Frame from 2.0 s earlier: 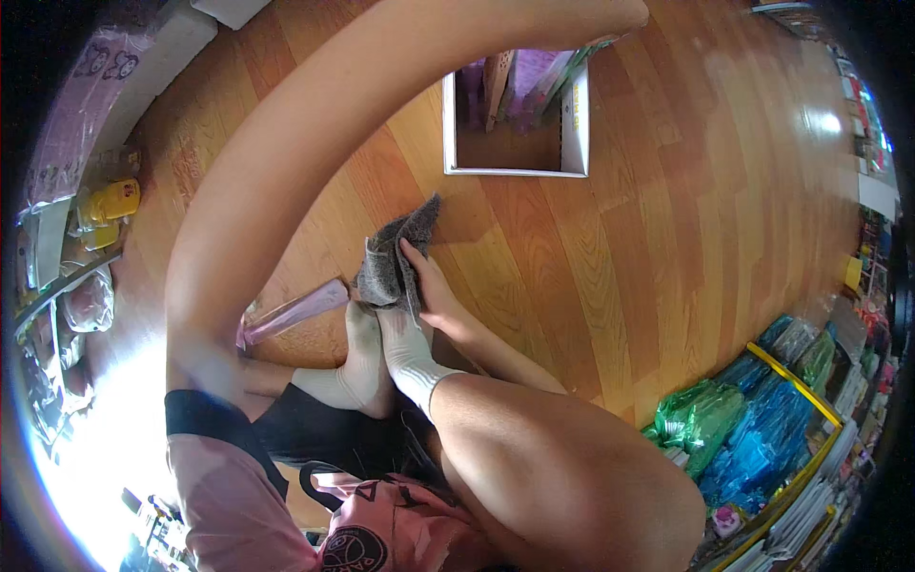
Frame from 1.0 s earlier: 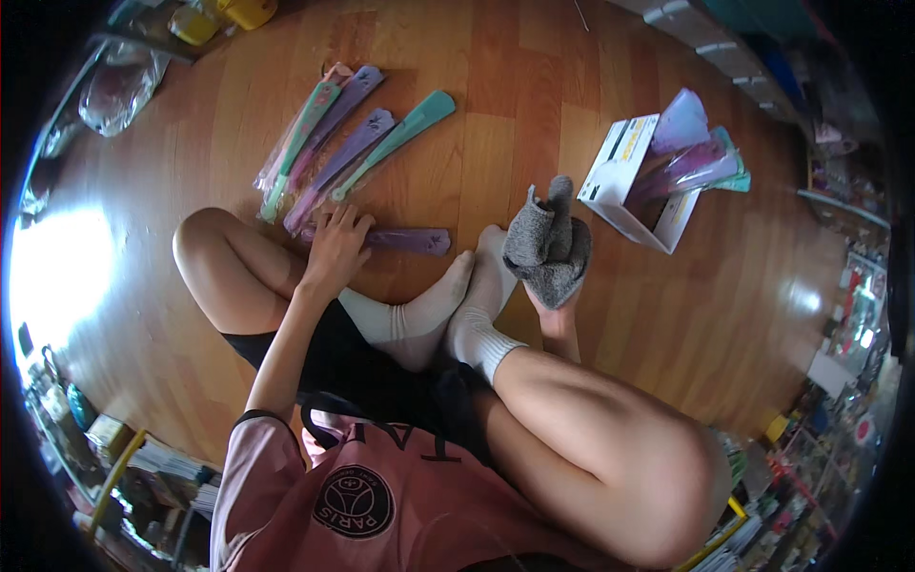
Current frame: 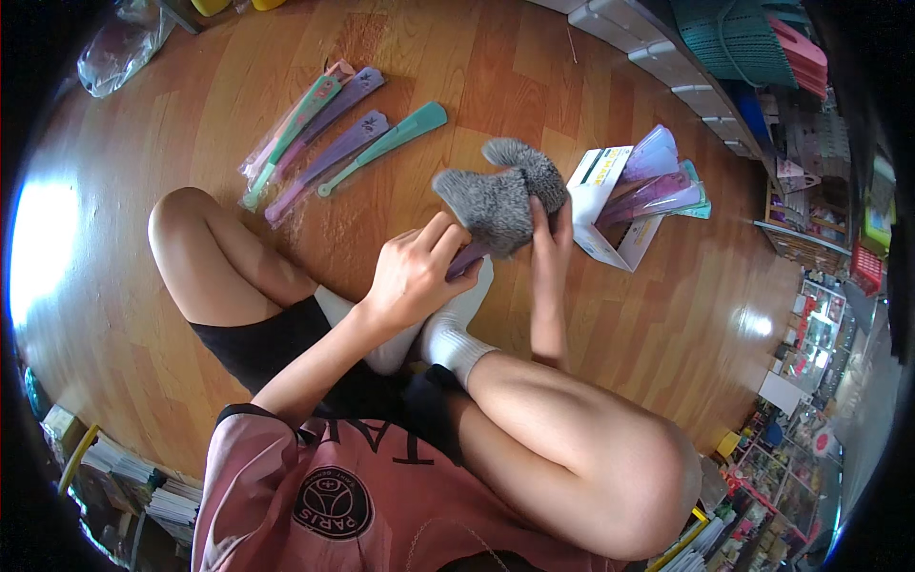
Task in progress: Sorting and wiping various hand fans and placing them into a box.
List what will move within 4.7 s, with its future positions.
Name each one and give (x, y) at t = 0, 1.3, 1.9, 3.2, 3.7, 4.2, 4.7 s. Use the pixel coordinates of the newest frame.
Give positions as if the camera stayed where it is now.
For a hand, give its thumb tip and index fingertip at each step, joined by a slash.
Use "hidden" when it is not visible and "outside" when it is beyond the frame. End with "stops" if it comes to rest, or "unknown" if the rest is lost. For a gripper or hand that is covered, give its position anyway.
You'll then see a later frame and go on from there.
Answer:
gray cloth: (500, 197) (489, 209) (440, 241) (433, 233) (449, 254) (458, 212) (457, 243)
purple folding fan in plastic sleeve: (469, 255) (453, 181) (435, 174) (403, 125) (687, 208) (675, 225) hidden
left hand: (471, 263)/(459, 244) (456, 184)/(459, 182) (439, 184)/(439, 187) (402, 100)/(413, 107) (701, 194)/(693, 178) (663, 235)/(664, 213) (397, 153)/(388, 124)
right hand: (537, 196)/(537, 175) (502, 212)/(501, 191) (449, 236)/(441, 238) (445, 224)/(438, 212) (470, 233)/(462, 231) (439, 237)/(428, 244) (480, 233)/(467, 227)

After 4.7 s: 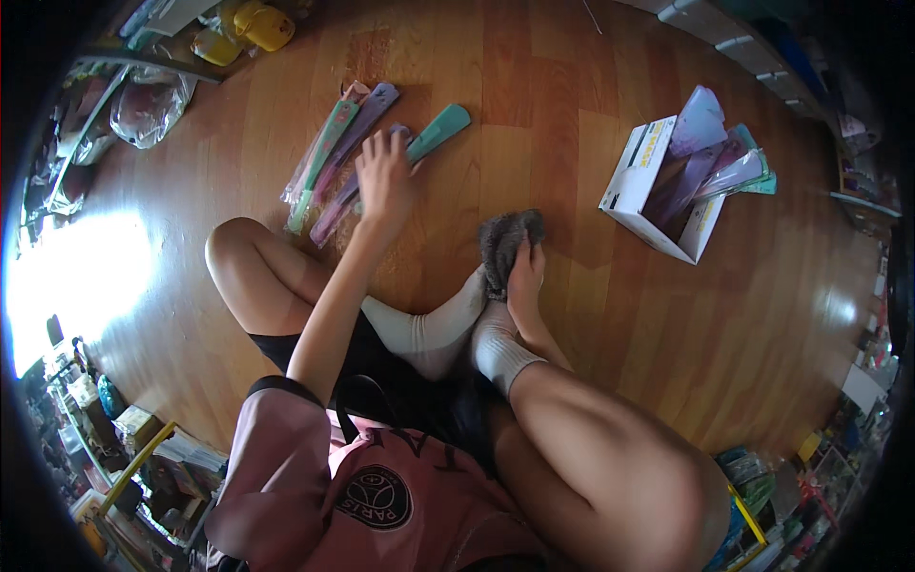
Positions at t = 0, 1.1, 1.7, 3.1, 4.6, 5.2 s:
gray cloth: (506, 246) (518, 193) (507, 184) (436, 236) (496, 254) (490, 218)
teal folding fan in plastic sleeve: (425, 142) (494, 220) (500, 199) (310, 214) (703, 154) (701, 167)
left hand: (428, 162)/(412, 136) (479, 274)/(473, 261) (489, 264)/(490, 249) (288, 186)/(316, 173) (695, 171)/(677, 152) (669, 166)/(663, 132)
right hand: (528, 233)/(517, 228) (543, 169)/(538, 163) (573, 175)/(535, 165) (431, 269)/(442, 242) (487, 251)/(489, 239) (497, 267)/(492, 258)

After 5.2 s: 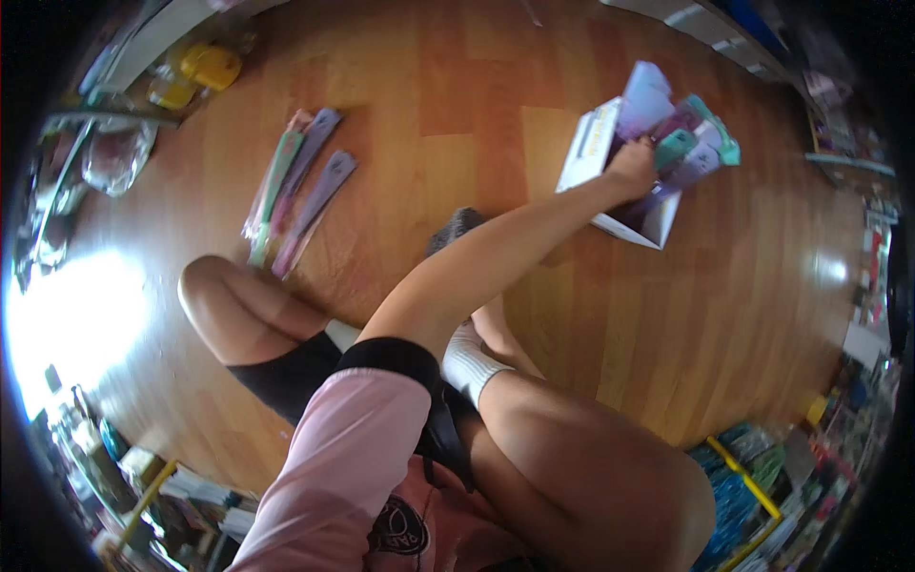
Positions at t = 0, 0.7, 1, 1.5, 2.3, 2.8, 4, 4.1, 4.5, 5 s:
gray cloth: (455, 230) (479, 216) (449, 207) (389, 201) (419, 157) (361, 223) (350, 264) (369, 279) (481, 197) (399, 253)
purple folding fan in plastic sleeve: (315, 209) (335, 203) (392, 215) (398, 279) (421, 266) hidden (303, 212) (299, 222) (336, 232) (329, 220)
left hand: (635, 156)/(626, 122) (330, 232)/(317, 213) (400, 248)/(386, 225) (405, 253)/(414, 240) (413, 259)/(438, 256) (326, 215)/(367, 195) (299, 203)/(328, 178) (282, 209)/(309, 179) (315, 212)/(350, 180) (319, 217)/(343, 189)
right hand: (465, 280)/(461, 270) (532, 212)/(494, 193) (440, 235)/(441, 216) (424, 253)/(398, 220) (449, 175)/(429, 133) (386, 292)/(371, 256) (386, 308)/(383, 280) (398, 281)/(400, 262) (527, 218)/(508, 174) (418, 263)/(416, 241)

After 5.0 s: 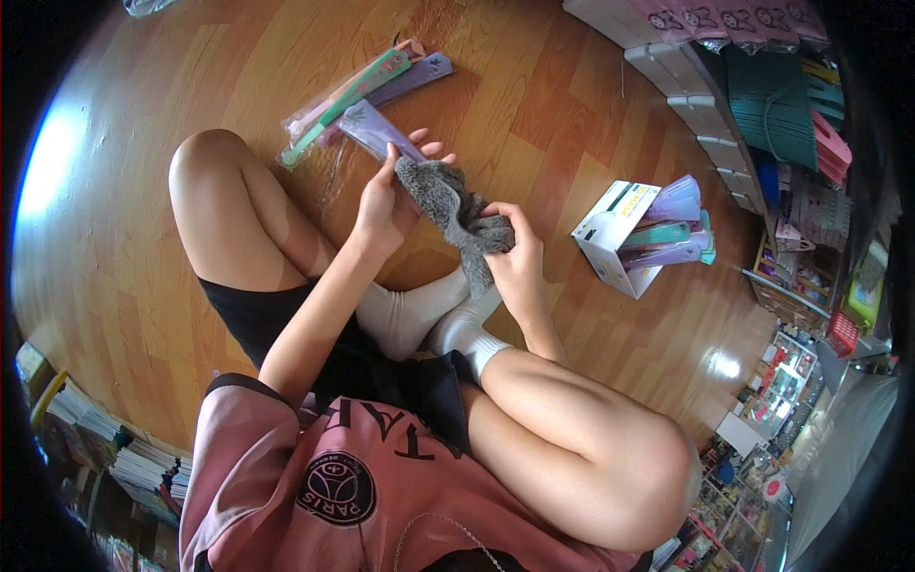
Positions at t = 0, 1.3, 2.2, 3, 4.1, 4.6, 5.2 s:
gray cloth: (460, 219) (473, 258) (464, 227) (455, 228) (462, 245) (542, 189) (439, 210)
purple folding fan in plastic sleeve: (400, 154) (692, 249) (663, 254) stops
mint green fan with pink print: (346, 103) (346, 103) (346, 103) (342, 106) (433, 148) (458, 257) (446, 211)
left hand: (383, 145)/(419, 131) (703, 237)/(701, 225) (632, 264)/(637, 246) (346, 127)/(333, 104) (411, 157)/(442, 159) (450, 238)/(465, 261) (403, 179)/(446, 188)
right hand: (475, 236)/(484, 216) (479, 246)/(475, 229) (453, 254)/(455, 238) (445, 255)/(460, 218) (455, 286)/(457, 265) (505, 221)/(526, 195) (433, 263)/(443, 228)

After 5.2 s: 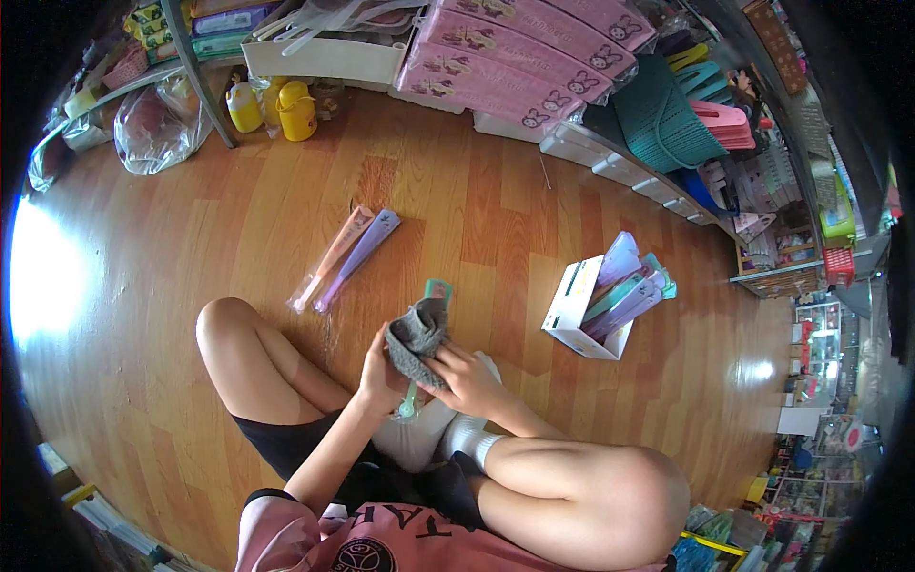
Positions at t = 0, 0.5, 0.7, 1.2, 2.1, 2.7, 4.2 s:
gray cloth: (417, 340) (399, 371) (447, 321) (454, 348) (482, 350) (425, 414) (456, 319)
mint green fan with pink print: (425, 340) (404, 316) (413, 370) (429, 379) (402, 335) (635, 294) hidden
purple folding fan in plastic sleeve: (359, 256) (359, 256) (359, 256) (359, 256) (359, 256) (359, 256) (402, 294)
left hand: (385, 322)/(421, 322) (390, 332)/(419, 336) (407, 346)/(427, 365) (413, 383)/(417, 383) (399, 348)/(389, 346) (614, 299)/(613, 289) (397, 321)/(402, 323)
right hand: (423, 383)/(425, 354) (424, 412)/(411, 391) (438, 370)/(434, 344) (448, 362)/(455, 345) (518, 331)/(495, 322) (436, 406)/(435, 397) (465, 355)/(460, 336)

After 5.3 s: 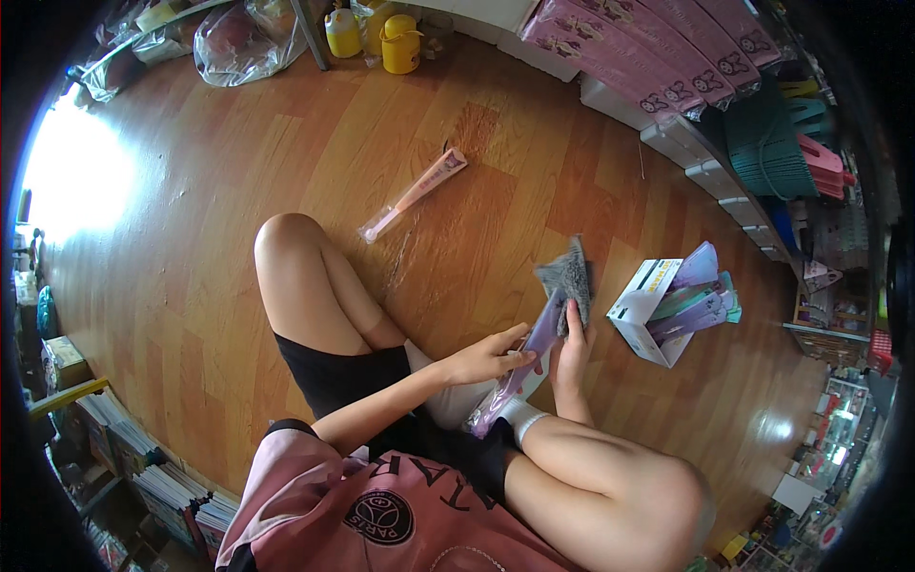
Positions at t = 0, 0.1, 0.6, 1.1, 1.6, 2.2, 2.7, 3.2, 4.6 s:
gray cloth: (568, 280) (596, 271) (505, 279) (517, 269) (477, 295) (518, 273) (485, 328) (503, 298) (523, 276)
purple folding fan in plastic sleeve: (523, 360) (513, 354) (499, 367) (506, 345) (435, 256) (492, 298) (635, 248) (700, 315) (699, 313)
peach folding fan in plastic sleeve: (416, 193) (416, 193) (416, 193) (416, 193) (416, 193) (416, 193) (416, 193) (416, 193) (521, 243)
left hand: (534, 353)/(541, 337) (527, 333)/(540, 325) (496, 284)/(522, 287) (497, 258)/(505, 234) (405, 216)/(396, 192) (487, 282)/(505, 272) (610, 242)/(612, 226) (676, 318)/(680, 304) (501, 295)/(507, 269)
right hand: (569, 305)/(562, 295) (561, 305)/(561, 290) (501, 323)/(504, 306) (505, 319)/(506, 302) (488, 346)/(485, 326) (516, 319)/(517, 298) (486, 347)/(489, 333) (484, 342)/(481, 330) (503, 305)/(523, 268)

